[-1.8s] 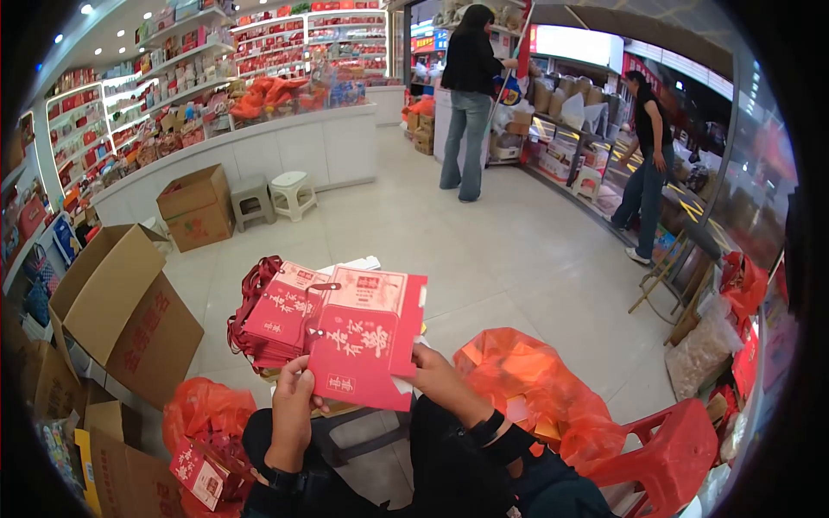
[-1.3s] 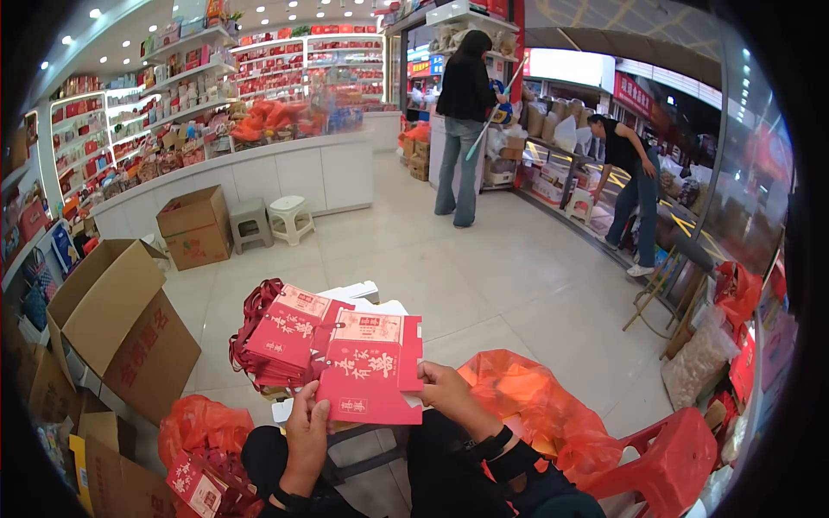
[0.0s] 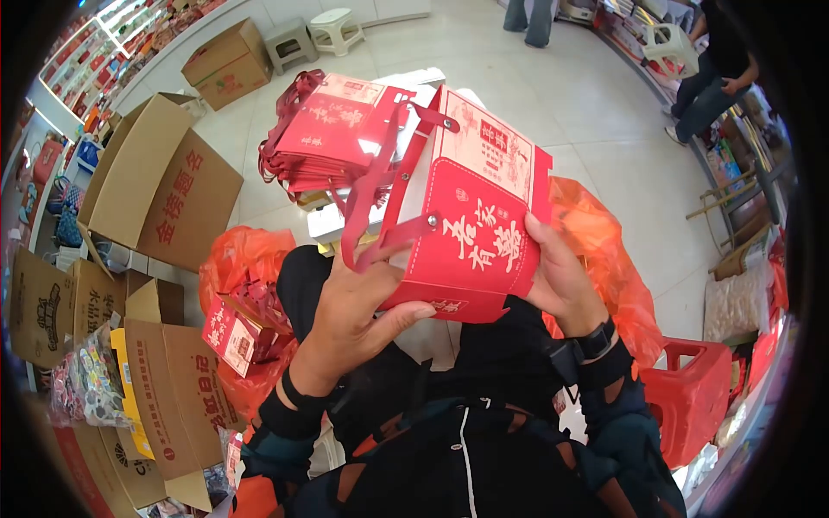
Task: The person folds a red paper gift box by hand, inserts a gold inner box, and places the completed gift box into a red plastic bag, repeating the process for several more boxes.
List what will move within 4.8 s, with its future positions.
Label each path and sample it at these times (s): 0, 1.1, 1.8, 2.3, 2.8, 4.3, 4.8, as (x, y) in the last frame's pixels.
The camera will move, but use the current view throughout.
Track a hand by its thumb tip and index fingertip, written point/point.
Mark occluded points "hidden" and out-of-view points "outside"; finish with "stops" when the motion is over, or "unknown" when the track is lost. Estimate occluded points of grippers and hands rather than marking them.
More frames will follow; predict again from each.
red paper gift box with ribbon handles: (469, 214) (470, 306) (477, 267) (472, 257) (467, 238) (469, 153) (467, 145)
left hand: (427, 317)/(417, 272) (502, 267)/(492, 229) (389, 237)/(372, 228) (417, 234)/(417, 220) (378, 202)/(399, 206) (390, 120)/(408, 158) (376, 119)/(397, 165)
right hand: (533, 214)/(495, 204) (511, 269)/(483, 279) (549, 241)/(526, 238) (541, 234)/(520, 231) (554, 210)/(533, 199) (556, 132)/(524, 167) (567, 101)/(513, 96)

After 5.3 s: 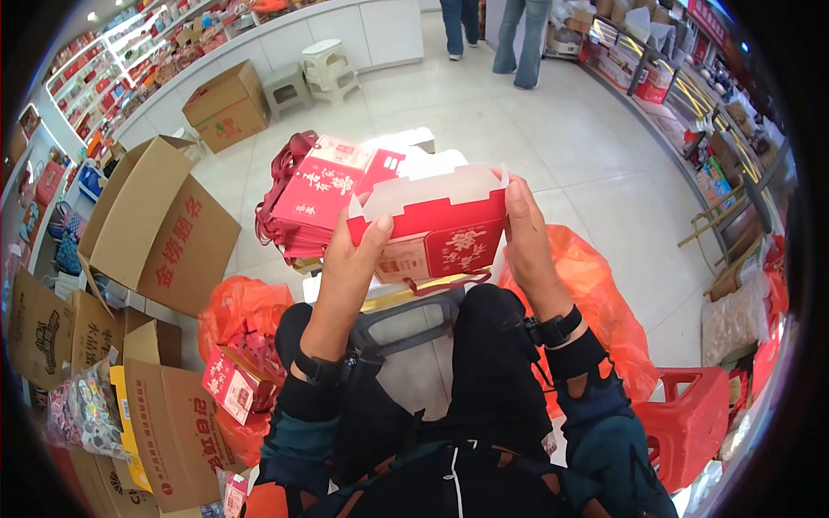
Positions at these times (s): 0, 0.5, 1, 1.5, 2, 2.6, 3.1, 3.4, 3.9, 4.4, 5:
left hand: (385, 217)/(373, 193) (382, 209)/(374, 190) (383, 212)/(369, 178) (371, 204)/(380, 178) (385, 214)/(393, 188) (386, 205)/(396, 188) (381, 212)/(395, 202) (377, 216)/(397, 208) (386, 204)/(394, 184) (378, 218)/(395, 220) (393, 220)/(397, 200)
right hand: (514, 183)/(488, 175) (491, 203)/(483, 175) (489, 209)/(508, 180) (494, 204)/(487, 187) (488, 205)/(477, 181) (489, 205)/(473, 187) (493, 209)/(470, 194) (505, 196)/(485, 192) (489, 198)/(468, 184) (493, 204)/(475, 206) (478, 213)/(465, 197)

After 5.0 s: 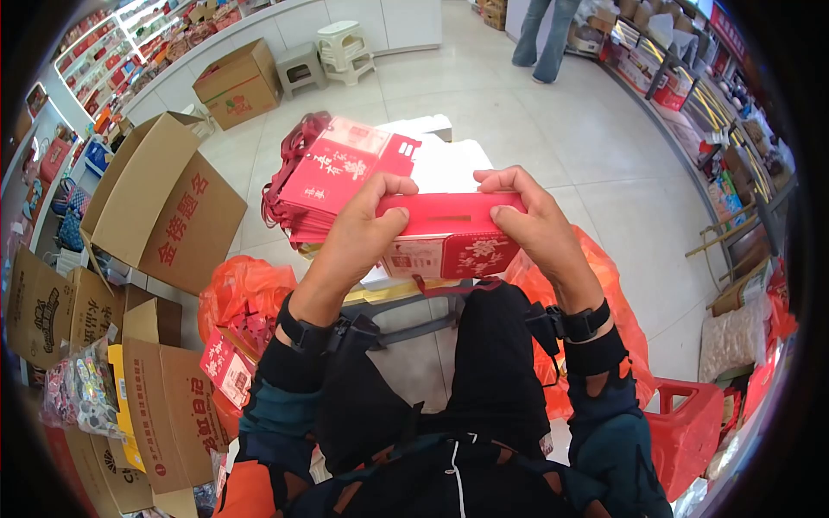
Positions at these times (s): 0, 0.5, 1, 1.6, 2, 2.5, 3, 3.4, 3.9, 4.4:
red paper gift box with ribbon handles: (449, 236) (448, 242) (475, 293) (481, 355) (465, 324) (442, 337) (455, 335) (493, 327) (476, 341) (462, 346)
gold inner box: hidden hidden hidden (583, 359) (583, 359) (579, 350) (579, 347) (632, 364) (594, 332) (559, 360)
left hand: (409, 210)/(414, 190) (379, 176)/(406, 167) (376, 162)/(435, 189) (482, 328)/(505, 315) (467, 294)/(480, 300) (430, 312)/(448, 318) (447, 305)/(460, 315) (462, 301)/(476, 319) (433, 315)/(459, 324) (421, 322)/(445, 322)
right hand: (498, 210)/(486, 192) (503, 219)/(491, 179) (532, 242)/(516, 228) (516, 339)/(484, 345) (587, 353)/(583, 355) (557, 331)/(548, 343) (587, 351)/(580, 356) (651, 372)/(642, 380) (643, 323)/(649, 291) (600, 343)/(618, 302)

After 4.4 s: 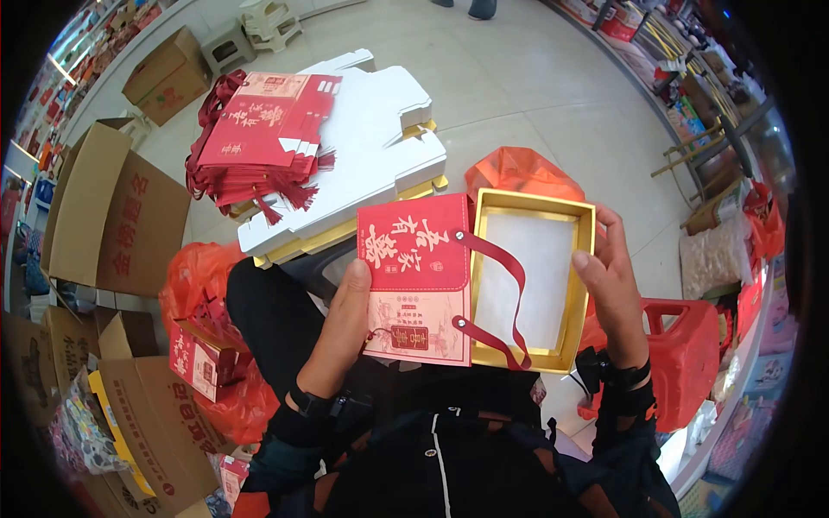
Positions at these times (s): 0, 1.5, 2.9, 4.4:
red paper gift box with ribbon handles: (414, 281) (414, 301) (167, 338) (171, 366)
gold inner box: (531, 281) (489, 295) hidden hidden
left hand: (359, 261)/(391, 258) (361, 288)/(383, 282) (139, 364)/(148, 346) (224, 154)/(203, 153)
right hand: (577, 253)/(588, 206) (548, 270)/(523, 251) (322, 289)/(324, 228) (308, 209)/(305, 164)

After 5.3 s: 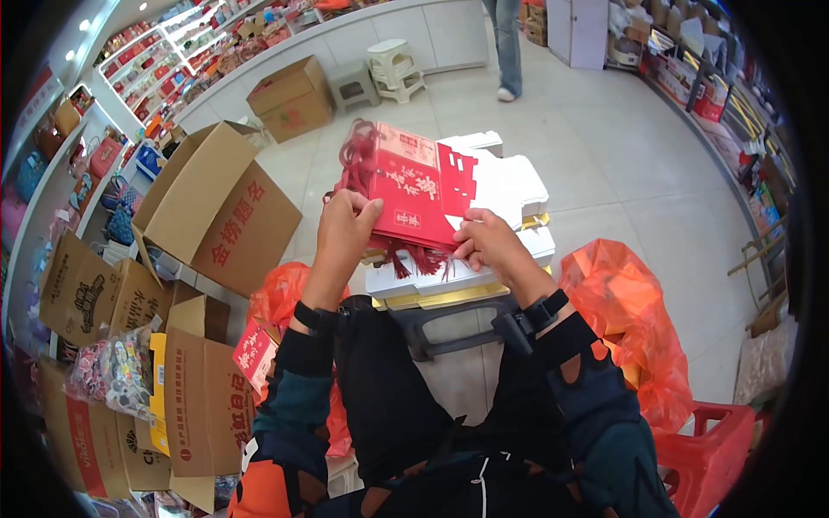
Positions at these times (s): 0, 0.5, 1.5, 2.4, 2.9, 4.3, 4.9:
red paper gift box with ribbon handles: (414, 185) (405, 150) (506, 265) (492, 344) (488, 305) (494, 295) (485, 218)
left hand: (379, 203)/(366, 213) (368, 197)/(366, 193) (469, 250)/(460, 235) (486, 348)/(484, 313) (419, 293)/(427, 288) (454, 296)/(430, 249) (493, 259)/(423, 215)
right hand: (464, 226)/(459, 223) (469, 216)/(462, 215) (585, 274)/(583, 217) (529, 333)/(528, 277) (552, 304)/(539, 292) (547, 324)/(542, 294) (504, 303)/(523, 226)

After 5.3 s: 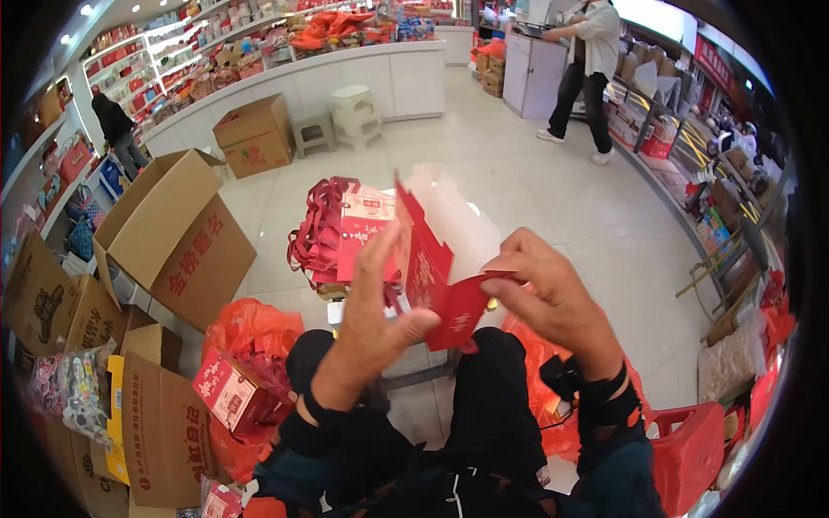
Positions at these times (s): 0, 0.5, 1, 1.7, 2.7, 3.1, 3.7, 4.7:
red paper gift box with ribbon handles: (447, 265) (451, 259) (456, 242) (463, 256) (455, 257) stops
left hand: (445, 324)/(392, 227) (450, 263)/(437, 252) (492, 254)/(481, 248) (497, 236)/(484, 233) (416, 242)/(411, 203) (406, 238)/(410, 208) (410, 237)/(425, 223) (416, 227)/(424, 221)
right hand: (492, 288)/(484, 276) (510, 246)/(498, 239) (521, 230)/(506, 213) (521, 227)/(497, 213) (499, 238)/(489, 214) (498, 245)/(482, 223) (498, 234)/(486, 221) (494, 234)/(482, 224)

